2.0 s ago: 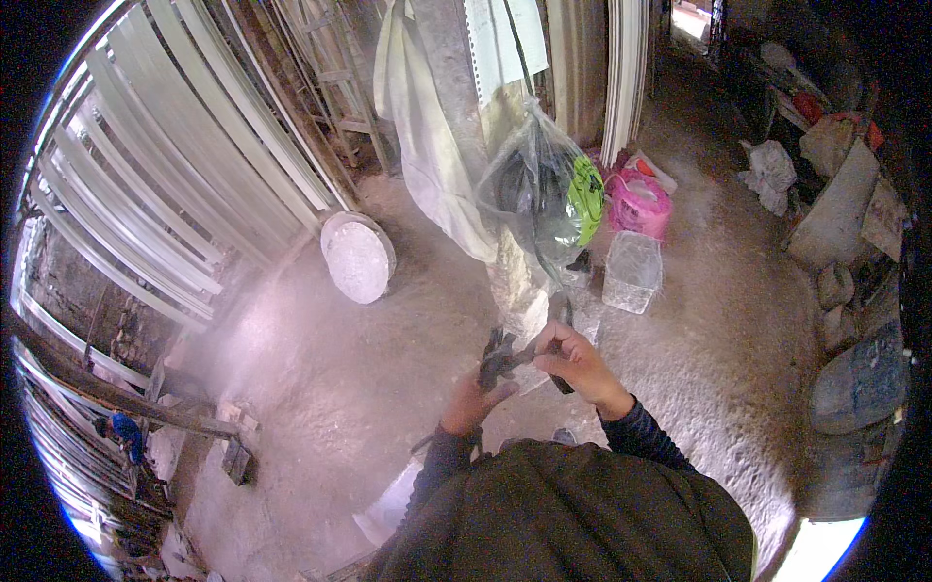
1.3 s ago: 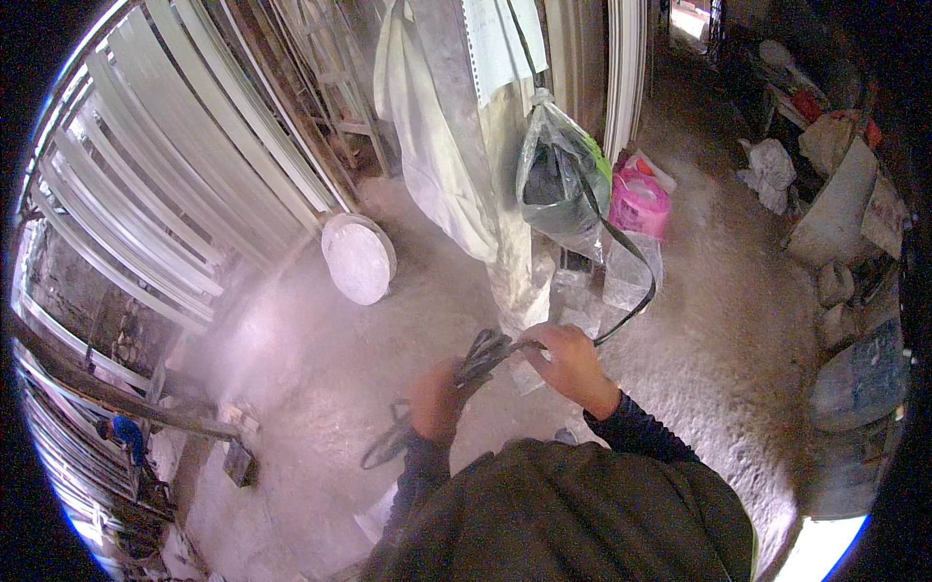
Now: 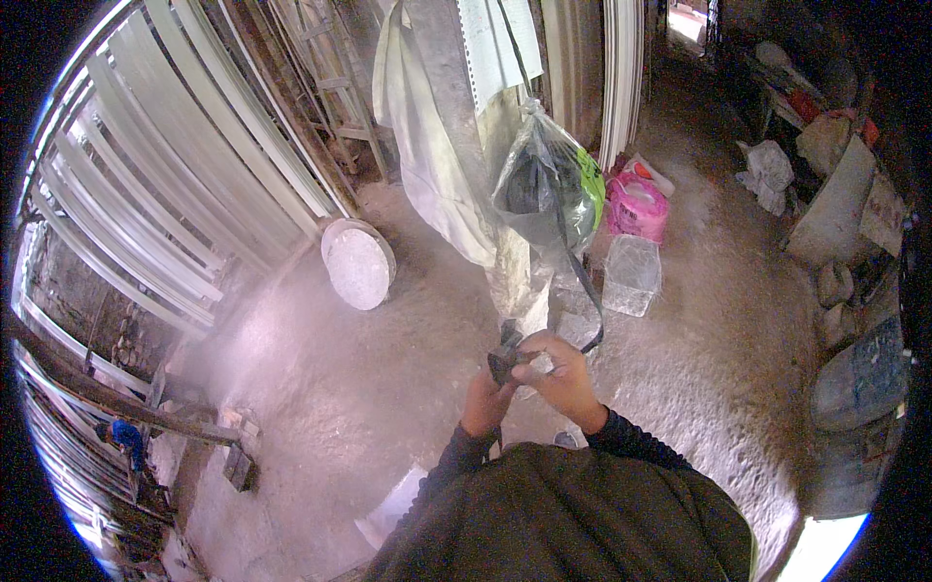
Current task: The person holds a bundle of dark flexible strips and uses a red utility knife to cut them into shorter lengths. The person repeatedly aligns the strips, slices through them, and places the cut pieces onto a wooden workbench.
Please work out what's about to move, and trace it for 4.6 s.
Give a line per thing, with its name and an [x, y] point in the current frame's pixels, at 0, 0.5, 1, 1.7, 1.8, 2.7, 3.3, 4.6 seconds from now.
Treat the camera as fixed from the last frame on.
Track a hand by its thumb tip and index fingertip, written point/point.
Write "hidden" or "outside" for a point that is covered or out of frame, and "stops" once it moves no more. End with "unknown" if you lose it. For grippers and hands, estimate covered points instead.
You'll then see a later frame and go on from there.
bundle of dark flexible strips: [504, 364] [496, 365] [437, 342] [423, 360] [435, 356] [504, 385] [497, 365] [493, 372]
left hand: [517, 373]/[515, 361] [512, 373]/[515, 366] [455, 337]/[465, 359] [366, 332]/[390, 335] [393, 336]/[421, 327] [513, 390]/[517, 372] [518, 372]/[519, 359] [509, 374]/[512, 359]
right hand: [517, 363]/[522, 355] [506, 372]/[510, 344] [483, 407]/[480, 392] [506, 392]/[506, 380] [520, 384]/[518, 375] [546, 387]/[559, 371] [532, 348]/[522, 343] [545, 338]/[538, 328]

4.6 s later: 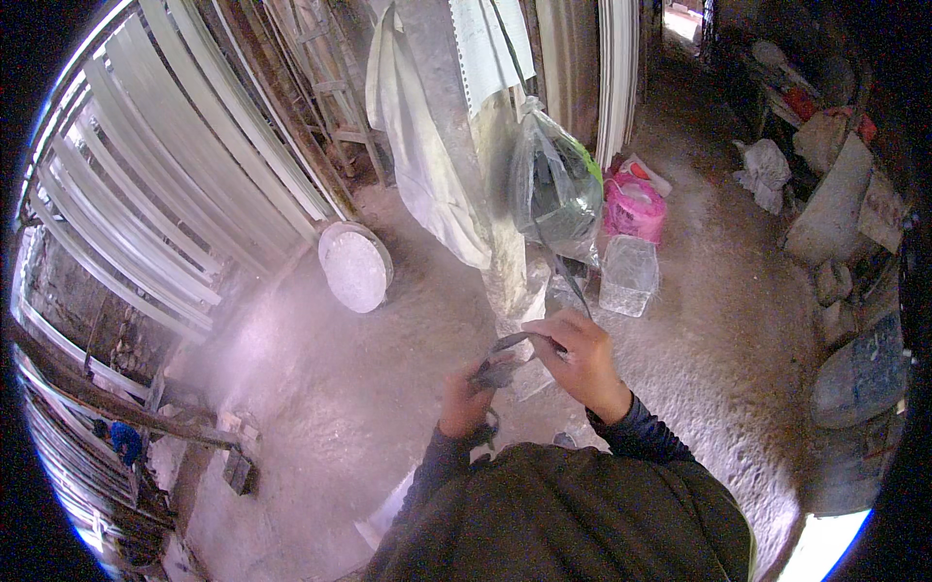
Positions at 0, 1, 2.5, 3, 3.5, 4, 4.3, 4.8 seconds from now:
bundle of dark flexible strips: [489, 375] [515, 370] [484, 418] [433, 405] [427, 429] [388, 427] [390, 424] [409, 431]
clear plastic bag of dark strips: [555, 185] [555, 185] [544, 191] [506, 233] [549, 198] [560, 177] [543, 197] [531, 226]
left hand: [505, 377]/[509, 363] [532, 375]/[527, 348] [499, 396]/[508, 391] [455, 379]/[461, 398] [418, 403]/[434, 425] [370, 403]/[385, 400] [363, 393]/[384, 393] [383, 393]/[408, 392]
right hand: [541, 341]/[534, 331] [528, 344]/[541, 332] [542, 256]/[527, 239] [564, 131]/[547, 110] [606, 96]/[584, 79] [782, 199]/[764, 183] [817, 285]/[771, 221] [879, 187]/[832, 119]

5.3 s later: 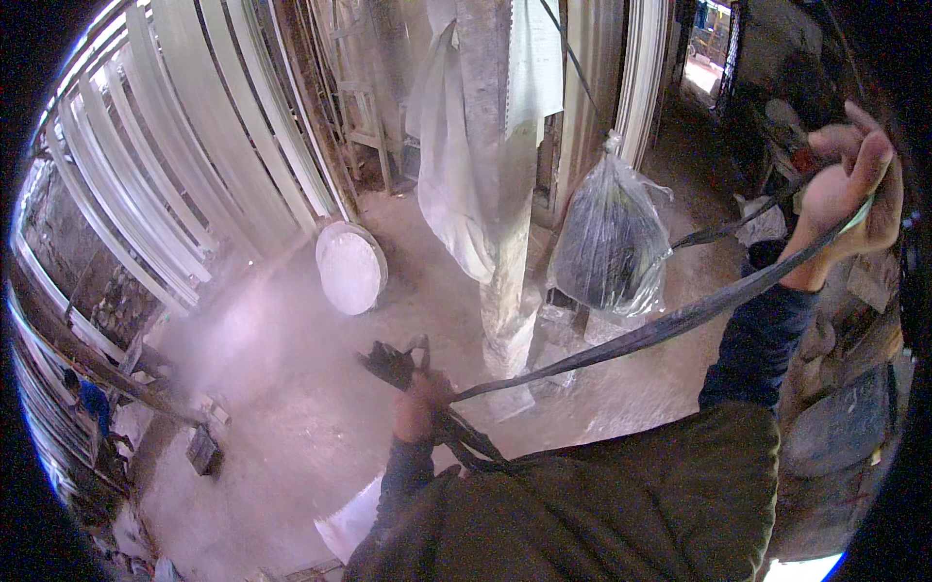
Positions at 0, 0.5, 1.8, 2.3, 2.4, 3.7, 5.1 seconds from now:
bundle of dark flexible strips: [419, 390] [386, 393] [410, 401] [559, 229] [560, 223] [546, 226] [476, 367]
clear plastic bag of dark strips: [610, 240] [570, 217] [561, 214] [558, 217] [558, 216] [581, 215] [568, 217]
left hand: [411, 370]/[428, 379] [384, 369]/[391, 378] [413, 377]/[423, 393] [570, 247]/[557, 218] [574, 241]/[560, 212] [545, 228]/[533, 206] [507, 371]/[510, 353]

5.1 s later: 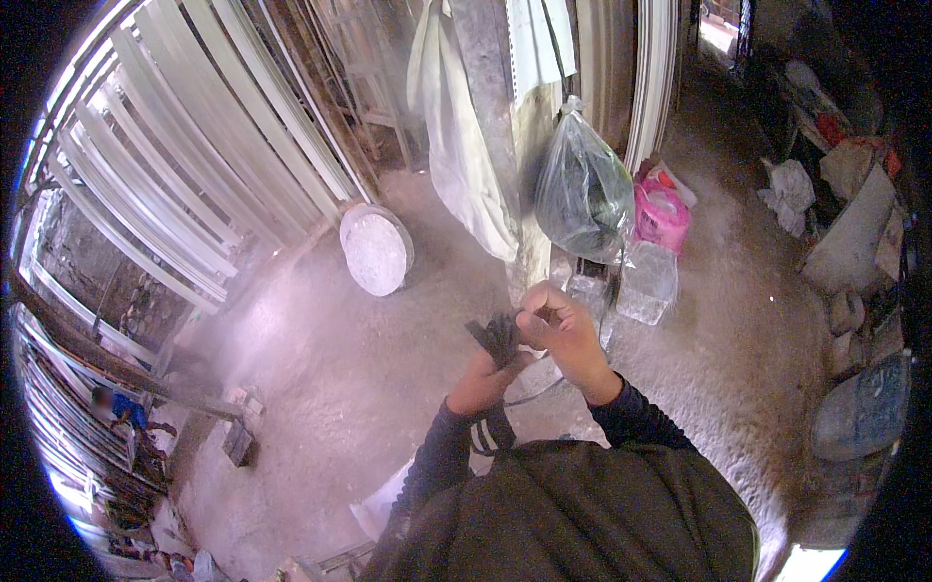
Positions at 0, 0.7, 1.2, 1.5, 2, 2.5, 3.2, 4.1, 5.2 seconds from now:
bundle of dark flexible strips: [497, 356] [426, 333] [430, 356] [468, 337] [523, 379] [493, 366] [494, 373] [517, 382] [523, 388]
left hand: [531, 358]/[533, 338] [407, 309]/[431, 317] [383, 325]/[400, 317] [481, 386]/[455, 359] [508, 386]/[511, 364] [504, 377]/[514, 362] [504, 386]/[510, 369] [541, 413]/[544, 381] [554, 413]/[541, 406]
right hand: [519, 324]/[528, 320] [478, 389]/[476, 383] [503, 392]/[510, 386] [519, 382]/[522, 389] [539, 365]/[523, 389] [535, 383]/[530, 372] [553, 373]/[545, 380] [535, 373]/[536, 364] [533, 376]/[539, 364]

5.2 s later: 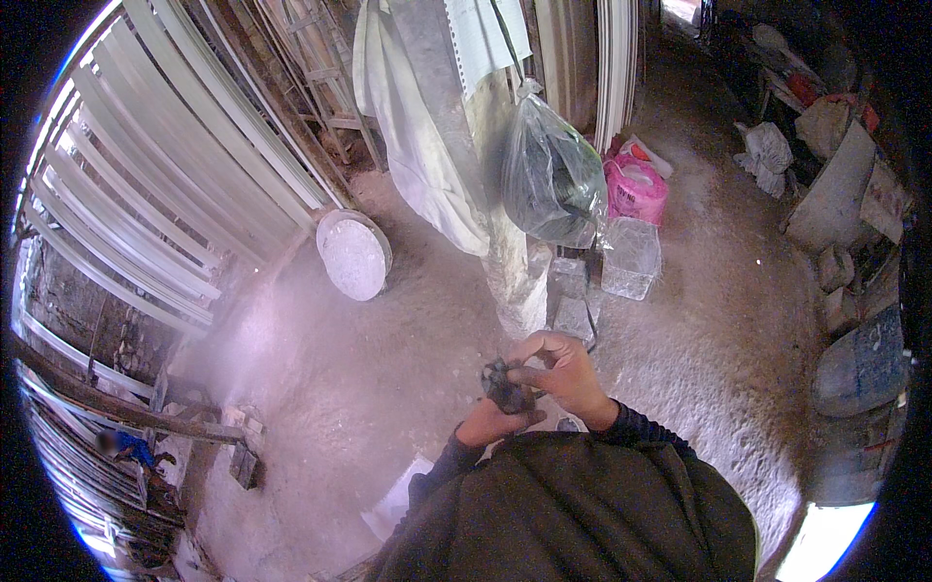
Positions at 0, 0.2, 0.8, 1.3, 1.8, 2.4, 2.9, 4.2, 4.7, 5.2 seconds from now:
bundle of dark flexible strips: [505, 388] [505, 390] [437, 346] [418, 369] [491, 360] [502, 376] [486, 357] [483, 357] [477, 359] [525, 365]
left hand: [541, 410]/[527, 404] [539, 409]/[527, 406] [445, 339]/[464, 361] [374, 335]/[391, 358] [509, 429]/[520, 408] [495, 385]/[497, 374] [487, 371]/[484, 364] [477, 371]/[474, 359] [473, 363]/[468, 345] [545, 387]/[547, 378]
right hand: [513, 377]/[517, 363] [511, 377]/[516, 367] [481, 399]/[476, 365] [489, 406]/[493, 395] [538, 373]/[535, 364] [560, 366]/[545, 337] [556, 385]/[551, 380] [546, 374]/[550, 373] [550, 363]/[545, 372] [544, 361]/[541, 348]

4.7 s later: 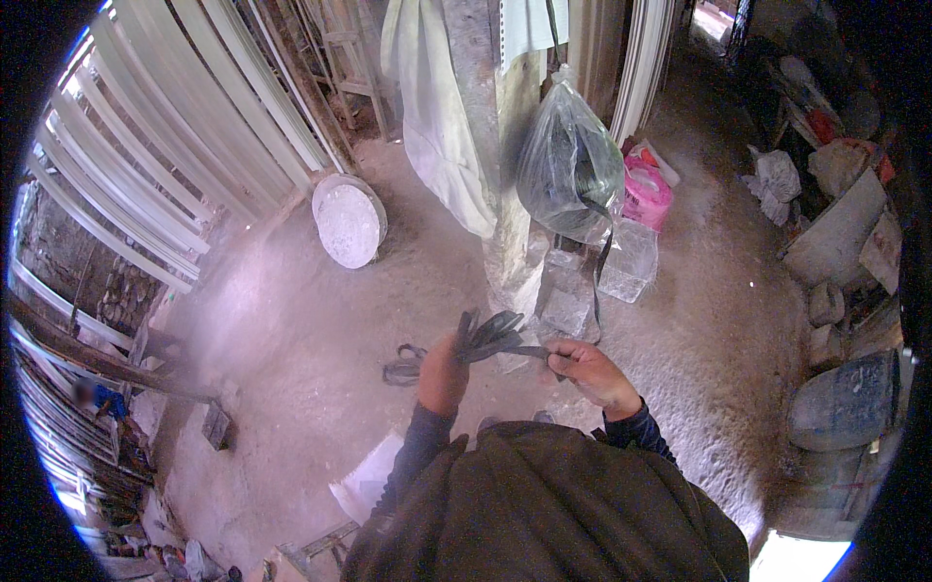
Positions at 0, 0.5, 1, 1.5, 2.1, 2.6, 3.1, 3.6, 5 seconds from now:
bundle of dark flexible strips: [472, 343] [521, 356] [521, 355] [537, 304] [526, 329] [469, 357] [490, 324] [445, 310] [414, 332]
left hand: [465, 347]/[462, 328] [538, 380]/[540, 371] [532, 369]/[529, 373] [532, 319]/[521, 319] [518, 333]/[511, 334] [535, 333]/[523, 329] [507, 314]/[501, 321] [414, 277]/[429, 301] [391, 301]/[403, 328]
right hand: [548, 357]/[541, 366] [542, 354]/[541, 341] [544, 345]/[549, 337] [485, 364]/[491, 343] [535, 321]/[535, 312] [522, 351]/[517, 334] [508, 334]/[510, 312] [509, 354]/[519, 343] [496, 377]/[499, 361]

